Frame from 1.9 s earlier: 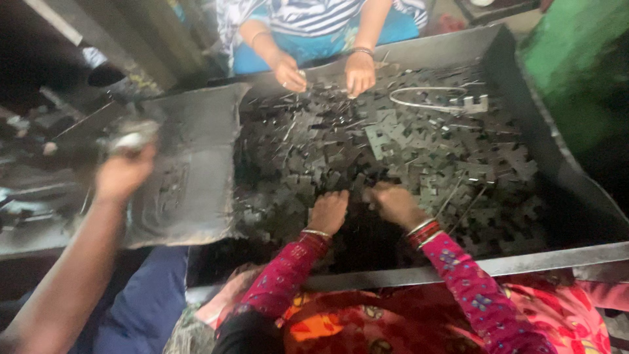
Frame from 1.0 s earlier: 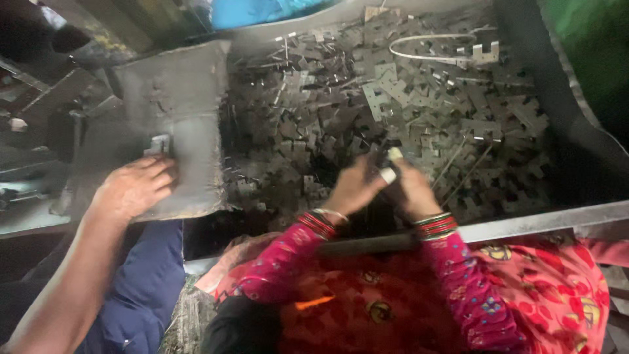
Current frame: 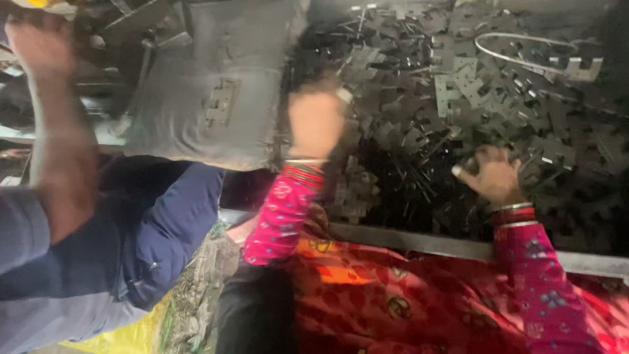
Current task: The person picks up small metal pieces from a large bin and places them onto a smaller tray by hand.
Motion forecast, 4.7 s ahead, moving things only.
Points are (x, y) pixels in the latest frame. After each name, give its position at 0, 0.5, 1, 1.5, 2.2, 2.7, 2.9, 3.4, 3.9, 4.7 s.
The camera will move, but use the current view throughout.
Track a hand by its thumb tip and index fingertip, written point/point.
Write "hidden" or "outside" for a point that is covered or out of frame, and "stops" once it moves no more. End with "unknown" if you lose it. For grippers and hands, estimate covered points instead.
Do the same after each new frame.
notched metal hinge leaf: hidden (349, 130) (389, 146) (392, 136) (410, 152) (342, 80) (364, 91) (220, 91) (223, 92) hidden
notched metal hinge leaf: hidden hidden hidden hidden hidden hidden hidden hidden (359, 98) (397, 127)
left hand: (335, 107)/(328, 109) (358, 157)/(358, 157) (374, 138)/(372, 130) (395, 127)/(395, 117) (417, 148)/(419, 138) (344, 89)/(348, 79) (355, 95)/(365, 87) (218, 96)/(215, 101) (353, 126)/(362, 109) (383, 113)/(385, 94)
right hand: (460, 176)/(478, 164) (458, 175)/(477, 160) (507, 151)/(505, 140) (433, 168)/(441, 169) (492, 158)/(480, 155) (504, 153)/(496, 151) (544, 146)/(545, 141) (481, 159)/(498, 160) (540, 144)/(529, 137) (460, 157)/(462, 144)

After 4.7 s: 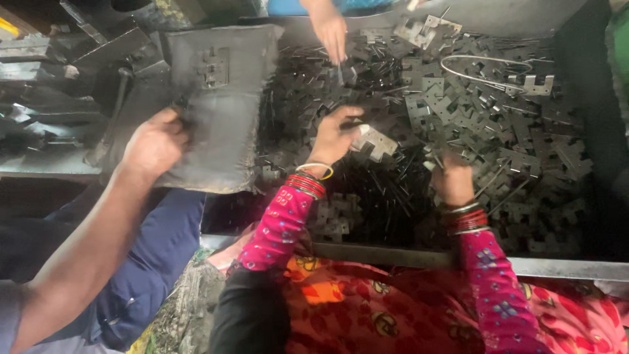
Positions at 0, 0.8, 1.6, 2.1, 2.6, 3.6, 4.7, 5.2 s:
notched metal hinge leaf: (374, 144) (366, 129) (407, 144) (268, 88) (214, 114) stops
notched metal hinge leaf: hidden hidden hidden hidden hidden (353, 127) (397, 161) (412, 175)
notched metal hinge plate: hidden hidden hidden hidden hidden (452, 170) (432, 190) (428, 181)
left hand: (360, 130)/(361, 112) (362, 129)/(366, 120) (393, 157)/(400, 139) (264, 113)/(261, 105) (265, 104)/(245, 80) (365, 155)/(364, 146) (402, 163)/(395, 157) (398, 172)/(403, 163)
right hand: (438, 169)/(438, 156) (514, 152)/(519, 148) (442, 177)/(467, 170) (446, 172)/(470, 164) (444, 187)/(450, 171) (457, 165)/(450, 158) (445, 178)/(434, 177) (439, 157)/(412, 164)

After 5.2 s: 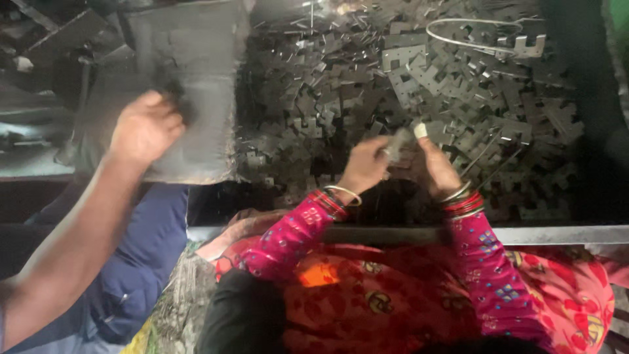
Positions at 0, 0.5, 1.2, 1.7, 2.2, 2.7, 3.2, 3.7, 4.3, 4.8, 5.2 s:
notched metal hinge leaf: (396, 149) (347, 109) (353, 104) (339, 112) hidden hidden hidden hidden hidden hidden hidden
notched metal hinge leaf: hidden hidden hidden hidden hidden hidden (357, 121) (350, 103) (340, 94) (342, 101) (355, 109)
notched metal hinge plate: hidden (492, 162) (450, 144) hidden hidden hidden hidden hidden hidden hidden hidden
left hand: (381, 148)/(387, 137) (340, 101)/(347, 82) (344, 97)/(349, 88) (334, 132)/(335, 120) (182, 95)/(145, 74) (339, 165)/(337, 160) (349, 123)/(349, 116) (343, 112)/(332, 85) (330, 105)/(332, 90) (335, 107)/(337, 94) (352, 112)/(350, 101)
right hand: (423, 128)/(395, 138) (540, 145)/(487, 135) (467, 129)/(450, 126) (401, 149)/(413, 156) (439, 123)/(434, 114) (540, 140)/(544, 137) (463, 165)/(460, 149) (398, 126)/(418, 116) (452, 115)/(460, 112) (417, 148)/(428, 139) (457, 132)/(449, 129)

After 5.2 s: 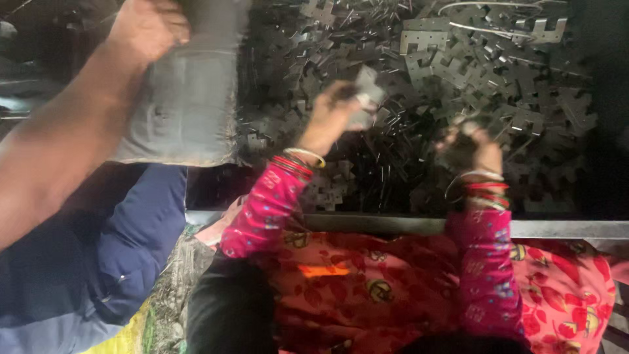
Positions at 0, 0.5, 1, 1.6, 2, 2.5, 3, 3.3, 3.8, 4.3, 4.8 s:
notched metal hinge leaf: (365, 97) (275, 63) (162, 95) hidden hidden hidden hidden hidden hidden hidden hidden
notched metal hinge leaf: hidden hidden hidden hidden hidden (357, 142) (360, 110) (370, 114) (368, 111) (368, 113) (255, 80)
left hand: (361, 101)/(360, 89) (280, 89)/(273, 89) (237, 73)/(215, 62) (378, 129)/(362, 85) (361, 111)/(356, 82) (340, 126)/(339, 113) (353, 122)/(352, 110) (364, 128)/(362, 114) (360, 115)/(363, 106) (367, 120)/(368, 106) (260, 105)/(256, 108)
right hand: (468, 127)/(459, 123) (416, 128)/(441, 117) (450, 128)/(483, 111) (436, 124)/(458, 109) (428, 133)/(448, 117) (441, 123)/(454, 118) (435, 124)/(456, 112) (427, 122)/(455, 116) (410, 129)/(415, 121) (466, 125)/(458, 123) (400, 139)/(407, 120)

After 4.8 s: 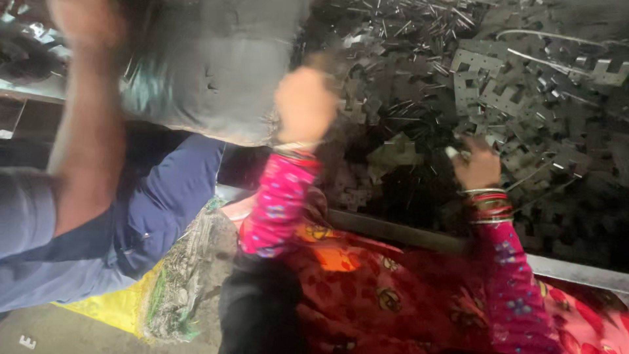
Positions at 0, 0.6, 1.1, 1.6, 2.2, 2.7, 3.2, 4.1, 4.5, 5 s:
notched metal hinge leaf: (395, 152) (395, 152) (415, 146) (437, 108) (452, 128) (290, 55) (193, 81) hidden hidden hidden
left hand: (323, 90)/(318, 92) (383, 112)/(372, 111) (411, 155)/(408, 152) (422, 91)/(438, 105) (450, 135)/(450, 124) (296, 69)/(288, 70) (297, 59)/(290, 66) (397, 140)/(394, 139) (399, 93)/(403, 93) (390, 129)/(397, 100)
right hand: (447, 149)/(459, 131) (504, 142)/(508, 138) (518, 170)/(512, 169) (448, 147)/(461, 147) (503, 159)/(498, 159) (481, 142)/(493, 143) (476, 140)/(508, 150) (428, 129)/(442, 127) (514, 155)/(502, 158) (453, 162)/(461, 154)

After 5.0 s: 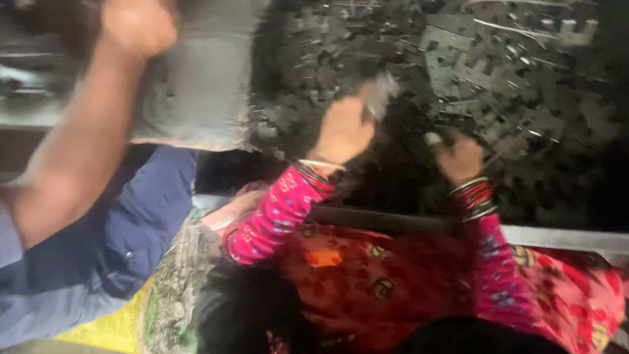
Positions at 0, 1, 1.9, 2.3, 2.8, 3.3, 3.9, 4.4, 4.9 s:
notched metal hinge leaf: hidden hidden (402, 141) (402, 126) (419, 112) (368, 62) (186, 77) stops
notched metal hinge leaf: hidden hidden hidden hidden hidden (384, 127) (384, 127) (395, 139) (397, 132)
notched metal hinge plate: hidden hidden (579, 163) (533, 171) (481, 178) hidden hidden hidden hidden
notched metal hinge plate: hidden hidden hidden hidden hidden hidden hidden (553, 174) (481, 121)
left hand: (365, 116)/(369, 86) (376, 150)/(378, 148) (395, 142)/(395, 133) (402, 126)/(402, 123) (414, 114)/(417, 102) (349, 76)/(348, 61) (258, 72)/(246, 80) (379, 137)/(380, 124) (382, 130)/(384, 124)
right hand: (435, 142)/(442, 132) (519, 138)/(507, 136) outside/(627, 149) (439, 169)/(446, 156) (509, 159)/(498, 152) (479, 146)/(485, 139) (494, 169)/(496, 162) (579, 160)/(562, 158) (460, 132)/(475, 126)

